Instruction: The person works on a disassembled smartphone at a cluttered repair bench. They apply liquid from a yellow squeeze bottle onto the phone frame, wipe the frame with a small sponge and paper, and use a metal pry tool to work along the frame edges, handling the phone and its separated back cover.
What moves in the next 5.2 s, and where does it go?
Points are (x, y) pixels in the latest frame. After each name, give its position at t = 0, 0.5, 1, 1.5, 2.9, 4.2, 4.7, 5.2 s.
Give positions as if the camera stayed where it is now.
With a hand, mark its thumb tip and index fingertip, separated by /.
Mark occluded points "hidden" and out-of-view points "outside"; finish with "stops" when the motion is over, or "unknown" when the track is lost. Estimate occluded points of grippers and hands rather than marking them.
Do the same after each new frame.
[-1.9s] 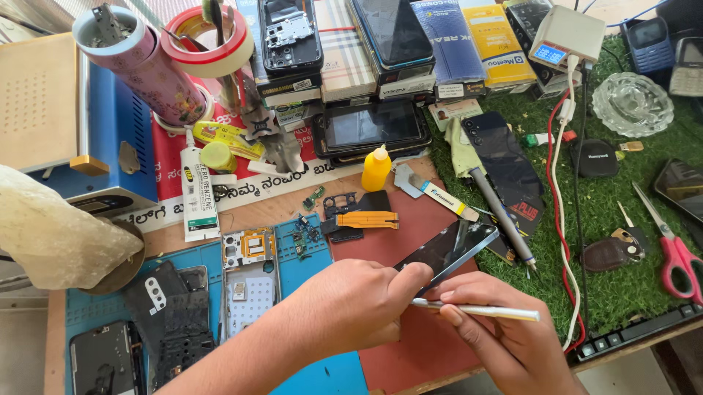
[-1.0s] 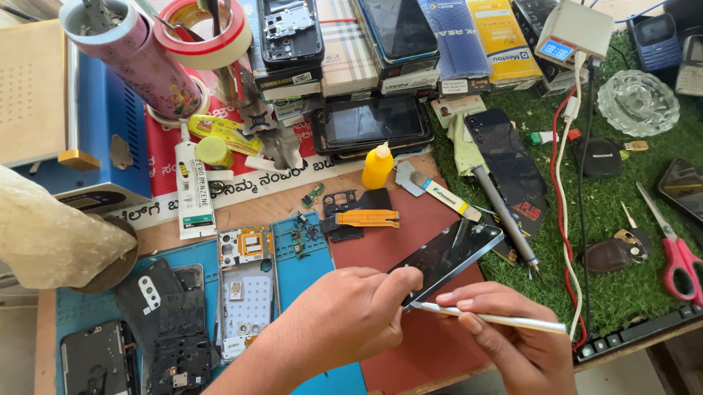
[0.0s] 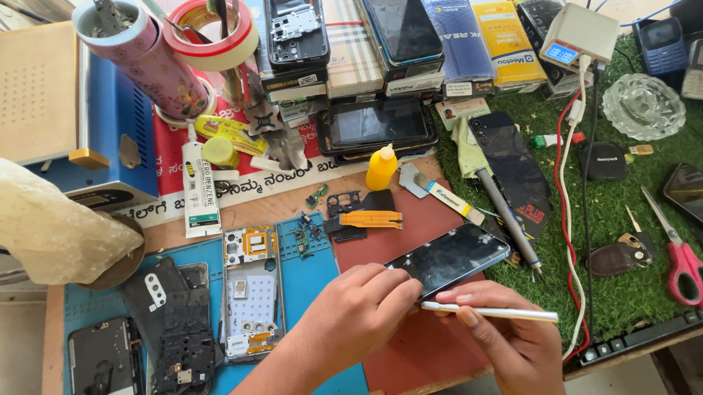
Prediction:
cracked black smartphone: (448, 260) (449, 258) (448, 252) (424, 260) (433, 246) (410, 259) (414, 253) (418, 247)
silver pen-shaped pry knife: (487, 312) (489, 307) (441, 314) (480, 258) (402, 258) (396, 248) (396, 257) (405, 268)
thin yellowish plastic pry card: (413, 180) (413, 180) (413, 180) (413, 180) (454, 161) (416, 255) (398, 268) (438, 260)
left hand: (407, 305)/(414, 285) (414, 315)/(417, 286) (417, 303)/(450, 319) (416, 299)/(440, 277) (394, 276)/(399, 269) (396, 274)/(382, 252) (399, 275)/(384, 259) (400, 283)/(389, 270)
right hand: (468, 315)/(462, 302) (458, 310)/(457, 294) (429, 315)/(426, 290) (452, 259)/(440, 241) (474, 165)/(472, 150) (434, 256)/(423, 241) (433, 271)/(412, 256) (452, 268)/(449, 246)

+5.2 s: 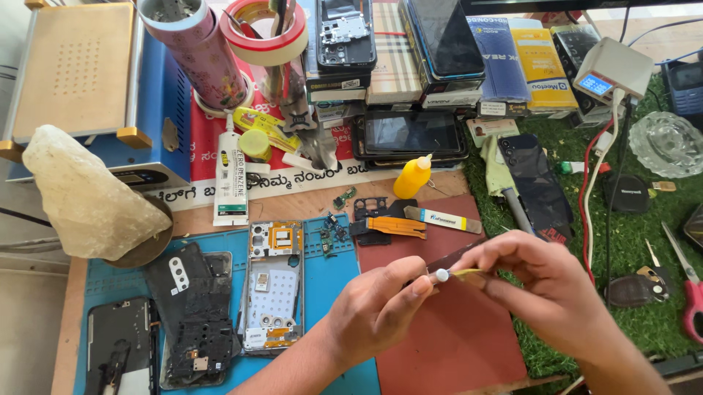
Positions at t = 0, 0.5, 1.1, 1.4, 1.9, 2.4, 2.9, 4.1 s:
cracked black smartphone: (453, 258) (467, 264) (466, 264) (466, 267) (472, 278) (470, 273) (474, 273) (454, 347)
silver pen-shaped pry knife: (437, 278) (442, 288) (447, 338) (457, 344) (474, 357) (500, 352) (522, 341) (555, 352)
thin yellowish plastic pry card: (467, 273) (469, 298) (454, 306) (481, 320) hidden hidden hidden hidden
left hand: (426, 291)/(427, 277) (427, 298)/(436, 285) (425, 313)/(444, 345) (422, 309)/(450, 350) (434, 315)/(435, 267) (432, 313)/(436, 255) (410, 298)/(428, 270) (454, 378)/(469, 360)
right hand: (477, 282)/(476, 261) (486, 312)/(488, 295) (477, 325)/(477, 314) (486, 335)/(482, 305) (470, 362)/(489, 355) (490, 349)/(512, 346) (516, 343)/(536, 334) (574, 353)/(569, 342)

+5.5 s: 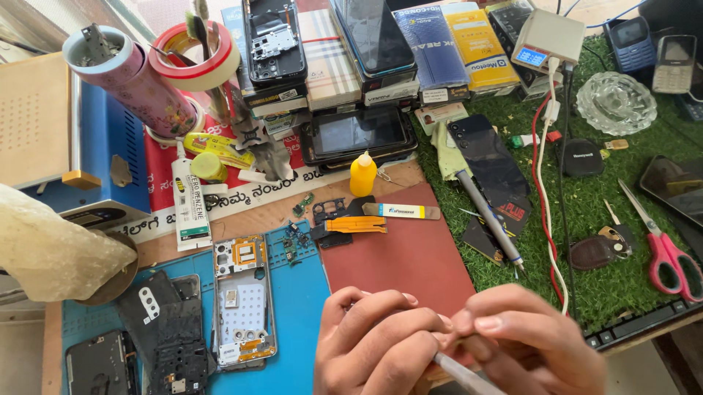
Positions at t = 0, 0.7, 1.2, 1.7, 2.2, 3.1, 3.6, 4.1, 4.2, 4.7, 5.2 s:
cracked black smartphone: hidden hidden hidden hidden hidden hidden (422, 321) (372, 308) (370, 305) (400, 303) (330, 282)
silver pen-shaped pry knife: (466, 376) (462, 333) (459, 326) (453, 309) (475, 310) (457, 300) outside (432, 187) (436, 192) stops
thin yellowish plastic pry card: hidden (488, 318) (477, 319) (465, 321) (449, 333) (455, 322) (444, 315) (396, 309) (392, 318) (468, 347) (391, 289)
left hand: (460, 339)/(432, 334) (447, 321)/(432, 307) (446, 320)/(430, 306) (442, 312)/(432, 295) (444, 316)/(431, 302) (444, 319)/(430, 301) (461, 343)/(421, 290) (397, 308)/(347, 281) (395, 312)/(339, 293) (339, 305)/(306, 265) (328, 278)/(322, 250)
right hand: (473, 343)/(491, 312) (473, 329)/(495, 307) (458, 322)/(475, 301) (455, 319)/(445, 296) (450, 327)/(435, 307) (456, 340)/(451, 287) (643, 307)/(611, 285) (428, 191)/(444, 184) (437, 205)/(456, 198) (423, 273)/(401, 267) (372, 192)/(404, 148)

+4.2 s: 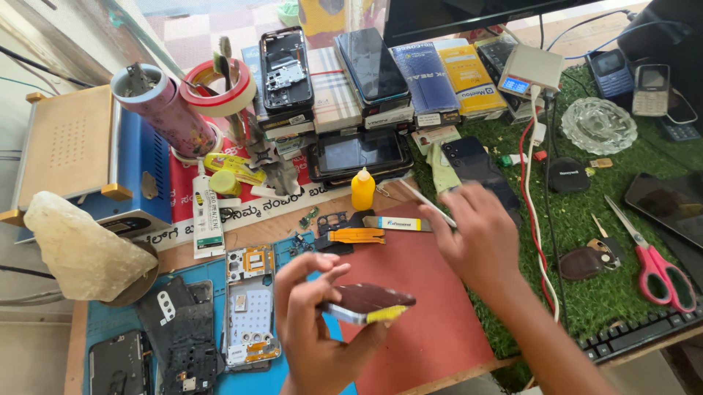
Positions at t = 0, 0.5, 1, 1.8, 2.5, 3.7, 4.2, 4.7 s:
cracked black smartphone: (366, 302) (397, 307) (332, 288) (337, 233) (343, 246) (347, 248) stops
thin yellowish plastic pry card: (386, 314) (460, 348) (388, 295) (390, 238) (394, 256) (397, 258) stops
yellow squeeze bottle: (362, 190) (362, 190) (362, 190) (452, 283) (458, 304) (450, 300) (444, 293) (441, 287)
left hand: (389, 310)/(338, 290) (339, 305)/(310, 269) (330, 283)/(325, 258) (343, 230)/(338, 212) (347, 243)/(339, 227) (351, 245)/(342, 230) stops
right hand: (431, 217)/(449, 211) (419, 281)/(399, 276) (371, 205)/(401, 166) (438, 295)/(452, 263) (448, 313)/(462, 279) (443, 307)/(456, 275) (435, 300)/(449, 270) (430, 297)/(443, 261)

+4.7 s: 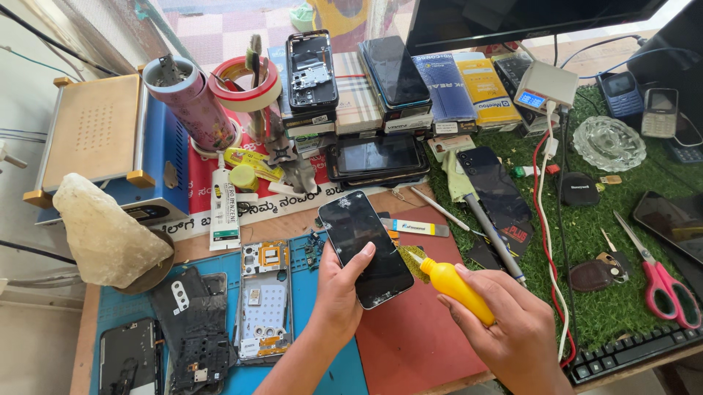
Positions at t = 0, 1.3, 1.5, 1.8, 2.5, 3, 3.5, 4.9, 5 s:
cracked black smartphone: (366, 249) (377, 257) (380, 259) (381, 261) (379, 263) (372, 261) (380, 267) (388, 277) (390, 276)
thin yellowish plastic pry card: (414, 261) (427, 277) (432, 279) (434, 282) (430, 283) (422, 278) (429, 297) (432, 292) (433, 291)
yellow squeeze bottle: (459, 290) (450, 263) (449, 255) (447, 236) (414, 189) (391, 191) stops
left hand: (371, 246)/(362, 227) (383, 255)/(371, 230) (384, 258)/(373, 232) (387, 260)/(375, 234) (385, 262)/(376, 237) (378, 258)/(367, 233) (383, 261)/(377, 243) (394, 275)/(388, 256) (395, 274)/(393, 256)
right hand: (446, 300)/(461, 264) (437, 273)/(453, 237) (437, 265)/(452, 231) (436, 245)/(452, 217) (410, 199)/(422, 172) (400, 209)/(419, 179) (426, 282)/(424, 294) (429, 272)/(425, 284) (431, 272)/(426, 283)

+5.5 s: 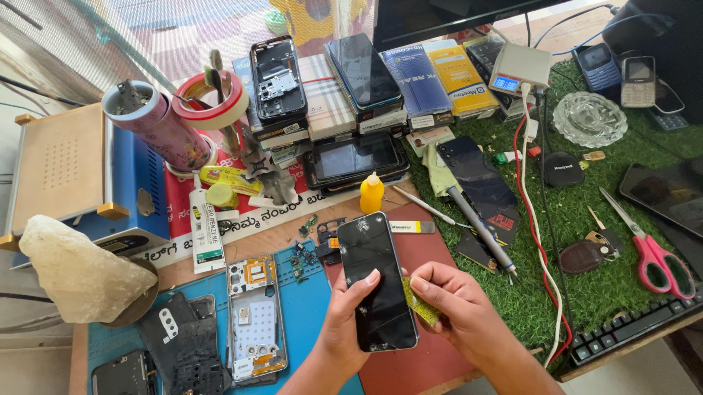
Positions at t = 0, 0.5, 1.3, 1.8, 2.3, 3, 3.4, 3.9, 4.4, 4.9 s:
cracked black smartphone: (377, 282) (377, 288) (380, 286) (382, 288) (381, 288) (385, 291) (386, 291) (383, 287) (394, 277) (397, 276)
left hand: (372, 273)/(384, 263) (376, 279)/(382, 270) (383, 275)/(383, 267) (387, 283)/(387, 271) (389, 282)/(387, 271) (387, 280)/(387, 272) (393, 286)/(392, 274) (376, 271)/(384, 268) (397, 284)/(363, 239) (398, 307)/(361, 241)
right hand: (420, 280)/(417, 293) (416, 294)/(412, 304) (423, 294)/(423, 300) (423, 287)/(419, 296) (421, 281)/(416, 290) (425, 292)/(424, 303) (425, 285)/(421, 295) (420, 284)/(414, 295) (422, 292)/(425, 290) (402, 279)/(410, 279)

